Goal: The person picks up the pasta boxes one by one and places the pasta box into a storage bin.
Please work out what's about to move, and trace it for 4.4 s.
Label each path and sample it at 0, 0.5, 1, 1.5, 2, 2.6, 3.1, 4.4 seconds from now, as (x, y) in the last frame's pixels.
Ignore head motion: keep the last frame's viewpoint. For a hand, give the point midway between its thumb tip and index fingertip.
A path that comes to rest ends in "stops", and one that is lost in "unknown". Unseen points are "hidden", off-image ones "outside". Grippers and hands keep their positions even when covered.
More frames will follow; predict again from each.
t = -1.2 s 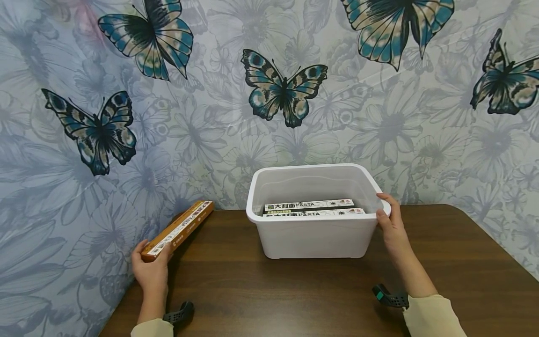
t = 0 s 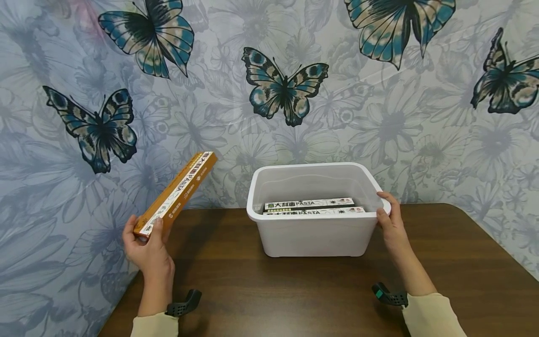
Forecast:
orange pasta box: (178, 195) (200, 185) (230, 188) (244, 194) (259, 193) (272, 193) (289, 193) (308, 201)
left hand: (145, 218) (160, 209) (183, 206) (199, 205) (217, 188) (237, 180) (255, 181) (262, 180)

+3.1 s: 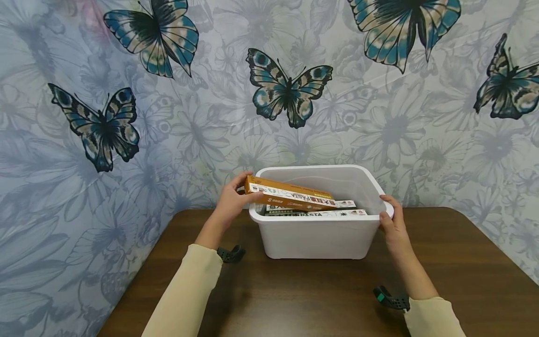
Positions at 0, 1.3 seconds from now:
orange pasta box: (291, 195) (311, 203)

